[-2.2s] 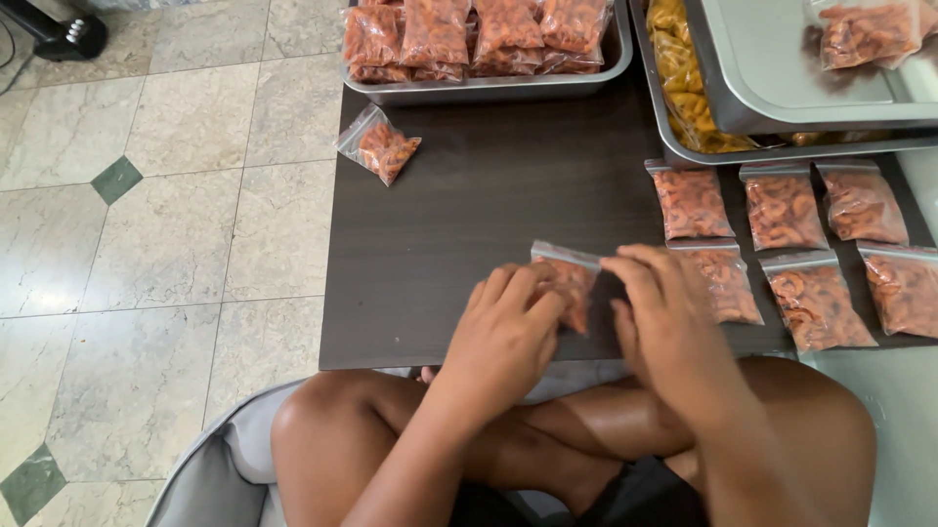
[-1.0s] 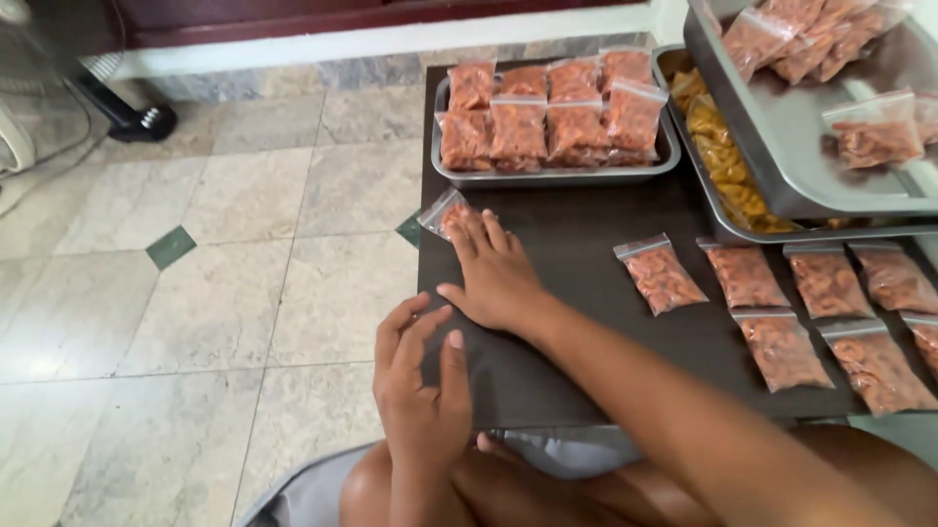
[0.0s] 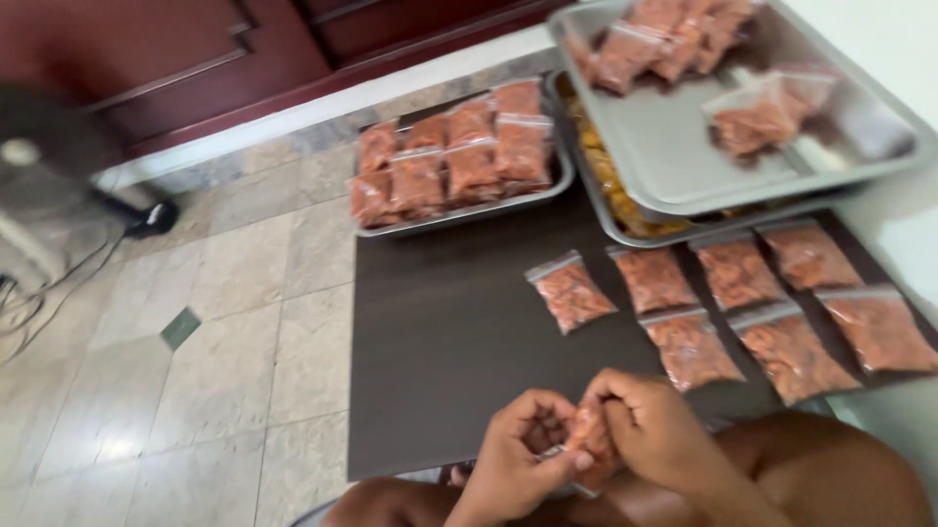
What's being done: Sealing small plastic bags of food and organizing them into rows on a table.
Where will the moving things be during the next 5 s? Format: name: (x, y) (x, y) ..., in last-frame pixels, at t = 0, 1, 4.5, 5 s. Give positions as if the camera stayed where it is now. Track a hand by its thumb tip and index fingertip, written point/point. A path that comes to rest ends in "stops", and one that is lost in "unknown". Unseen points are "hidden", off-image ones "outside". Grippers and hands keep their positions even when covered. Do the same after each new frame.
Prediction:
small zip bag of orange snacks: (589, 444) (533, 378) (592, 380) (592, 380)
left hand: (585, 447)/(573, 415) (537, 390)/(538, 387) outside/(509, 447) (569, 482)/(518, 416)
right hand: (614, 404)/(588, 413) (564, 452)/(562, 416) (488, 469)/(497, 360) unknown

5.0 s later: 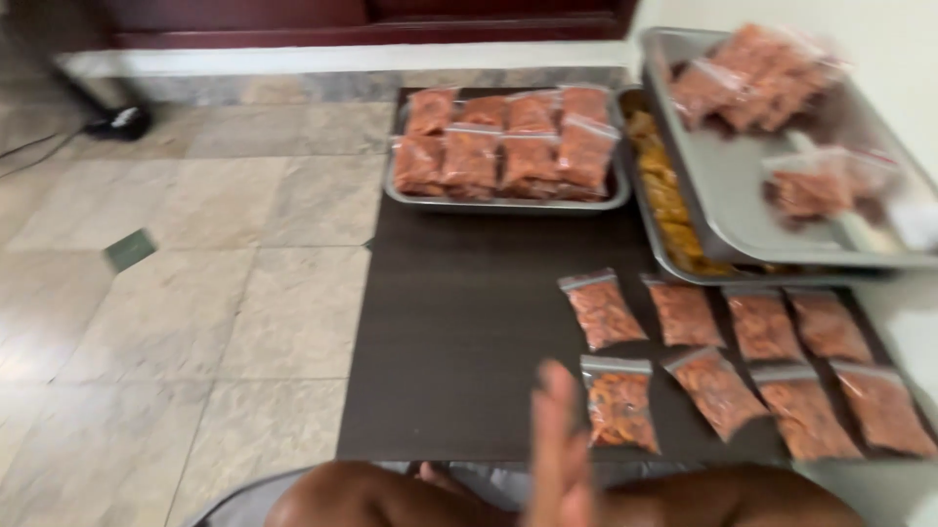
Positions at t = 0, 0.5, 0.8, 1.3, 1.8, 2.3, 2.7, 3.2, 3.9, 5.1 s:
small zip bag of orange snacks: (601, 309) (601, 309) (601, 309) (601, 309) (601, 309) (601, 309) (601, 309) (601, 309) (570, 389) (609, 454)
small zip bag of orange snacks: (620, 403) (620, 403) (604, 388) (604, 446) (597, 426) (601, 436) (543, 387) (488, 327) (442, 322) (442, 322)
left hand: (616, 510)/(557, 428) (637, 521)/outside (567, 433)/(570, 402) (578, 431)/(579, 427) (574, 420)/(559, 440) (581, 417)/(582, 394) (526, 377)/(504, 353) (514, 394)/(501, 343) (574, 412)/(577, 395) (605, 450)/(594, 454)

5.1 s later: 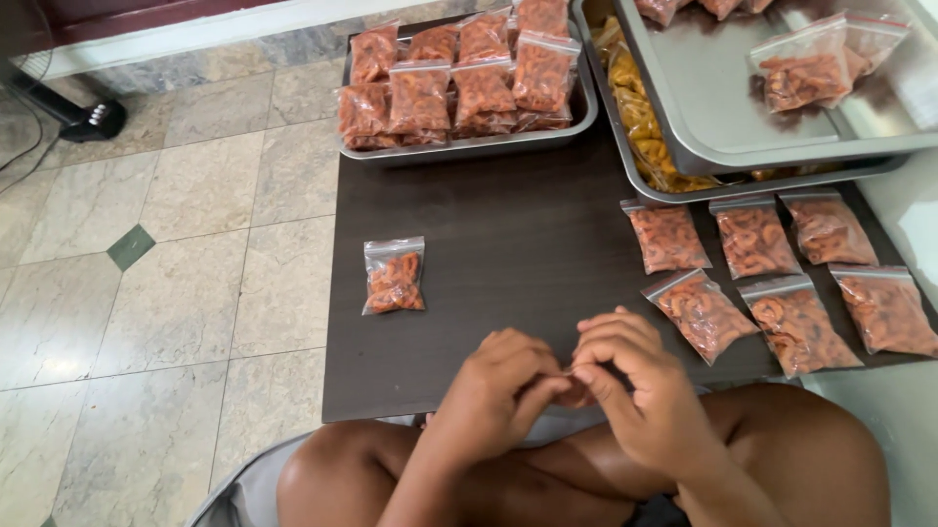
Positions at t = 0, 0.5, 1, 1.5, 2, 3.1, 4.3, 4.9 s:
small zip bag of orange snacks: (573, 384) (566, 351) (564, 369) (512, 317) (461, 273) stops
small zip bag of orange snacks: (702, 313) (702, 313) (702, 313) (683, 304) (599, 346) (580, 371) (383, 340) (396, 344)
small zip bag of orange snacks: (665, 236) (665, 236) (665, 236) (665, 236) (665, 236) (665, 236) (631, 284) (597, 375)
left hand: (568, 380)/(557, 385) (548, 366)/(554, 383) (536, 342)/(533, 349) (549, 365)/(538, 346) (563, 347)/(553, 290) (528, 341)/(582, 360) (461, 324)/(455, 323) (576, 373)/(569, 372)
right hand: (581, 365)/(580, 373) (574, 387)/(555, 327) (571, 348)/(576, 350) (665, 328)/(696, 286) (600, 358)/(586, 323) (560, 390)/(570, 343) (623, 311)/(638, 277) (582, 386)/(574, 362)

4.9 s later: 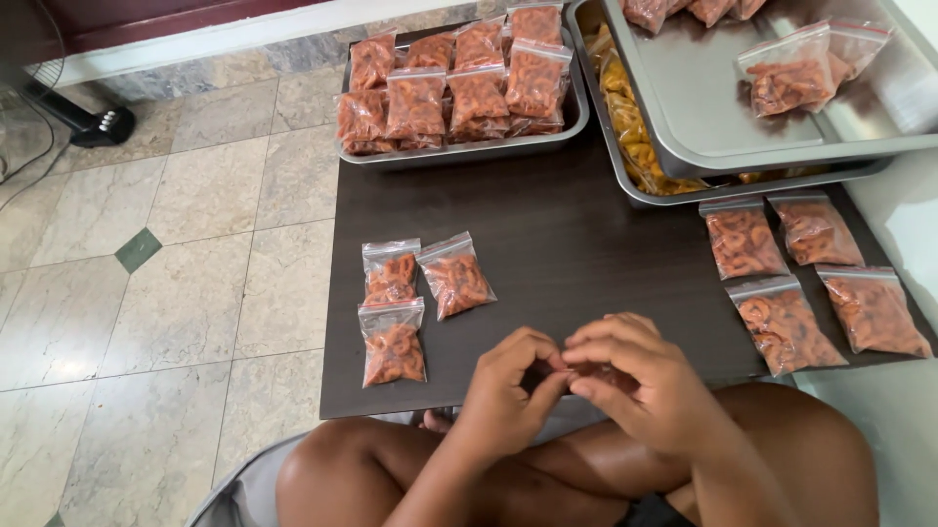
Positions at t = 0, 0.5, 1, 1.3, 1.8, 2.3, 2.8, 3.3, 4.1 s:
small zip bag of orange snacks: (589, 373) (589, 350) (560, 363) (550, 368) (475, 318) (481, 340) stops
small zip bag of orange snacks: (786, 326) (786, 326) (786, 326) (786, 326) (766, 320) (654, 337) (599, 377) (595, 354) (577, 357)
left hand: (569, 372)/(562, 371) (565, 356)/(559, 364) (525, 340)/(518, 300) (526, 349)/(524, 351) (509, 340)/(505, 353) (599, 376)/(602, 341) (596, 379)/(590, 377) (582, 368)/(568, 382) (535, 347)/(531, 357)
right hand: (574, 385)/(567, 361) (628, 313)/(622, 313) (584, 347)/(581, 351) (590, 336)/(588, 347) (774, 314)/(799, 301) (657, 355)/(655, 349) (610, 375)/(604, 379) (581, 395)/(590, 341) (603, 387)/(608, 327)

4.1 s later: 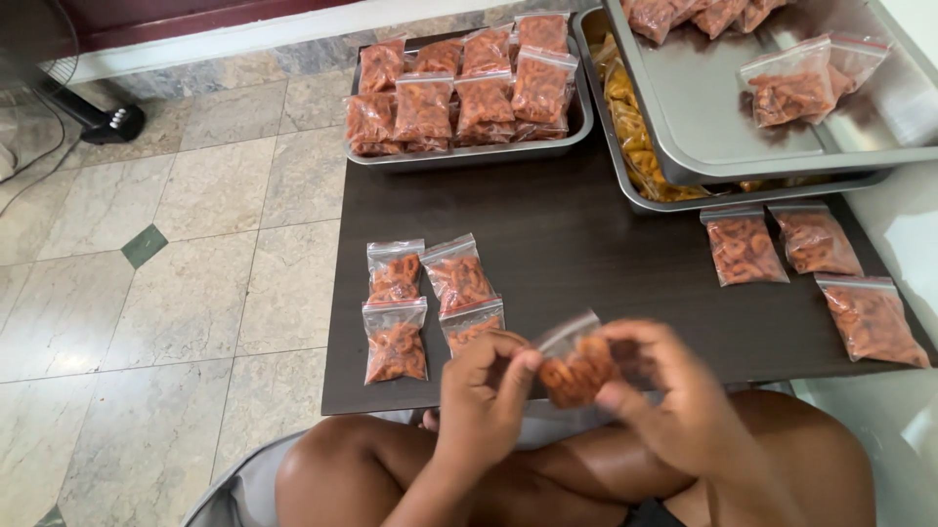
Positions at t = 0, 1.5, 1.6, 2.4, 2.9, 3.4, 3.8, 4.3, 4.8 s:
small zip bag of orange snacks: (575, 363) (554, 266) stops
small zip bag of orange snacks: (743, 246) hidden (640, 352) (629, 403) (616, 430) (591, 397) (589, 338) stops
small zip bag of orange snacks: (872, 321) (872, 321) (872, 321) (872, 321) (872, 321) (872, 321) (872, 321) (793, 311) (613, 402)
left hand: (534, 352)/(529, 362) (572, 413)/(629, 401) (540, 401)/(588, 366) (578, 399)/(569, 415) (573, 398)/(558, 348) (541, 364)/(534, 381) (496, 355)/(491, 404) (560, 411)/(559, 438) (586, 391)/(591, 376)
right hand: (600, 393)/(606, 335) (650, 316)/(641, 317) (638, 341)/(621, 340) (639, 347)/(635, 347) (588, 396)/(580, 398) (581, 406)/(586, 351) (614, 338)/(655, 270) (775, 321)/(794, 301) (610, 419)/(605, 405)

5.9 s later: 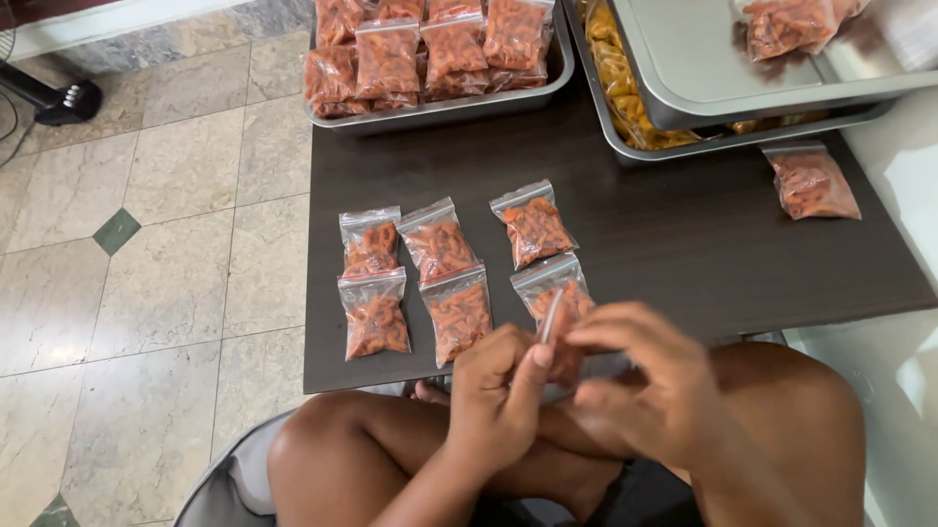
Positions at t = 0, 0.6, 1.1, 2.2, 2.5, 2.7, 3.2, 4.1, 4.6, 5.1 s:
small zip bag of orange snacks: (561, 337) (580, 390) (564, 369) (632, 199) stops
small zip bag of orange snacks: (811, 181) (811, 181) (811, 181) (811, 181) (797, 200) (744, 235) (561, 385) (571, 356) (591, 382) (545, 335)
left hand: (542, 347)/(537, 382) (555, 369)/(556, 373) (537, 357)/(534, 365) (545, 386)/(540, 324) (559, 398)/(557, 332) (564, 396)/(568, 345) (555, 370)/(540, 347) (554, 354)/(524, 394) (571, 387)/(570, 365) (482, 331)/(490, 353)
right hand: (580, 392)/(569, 339) (576, 379)/(579, 373) (657, 319)/(643, 325) (709, 237)/(737, 199) (751, 232)/(802, 202) (745, 278)/(754, 259) (633, 426)/(588, 349) (595, 353)/(622, 343) (591, 381)/(581, 390) (565, 401)/(556, 326)

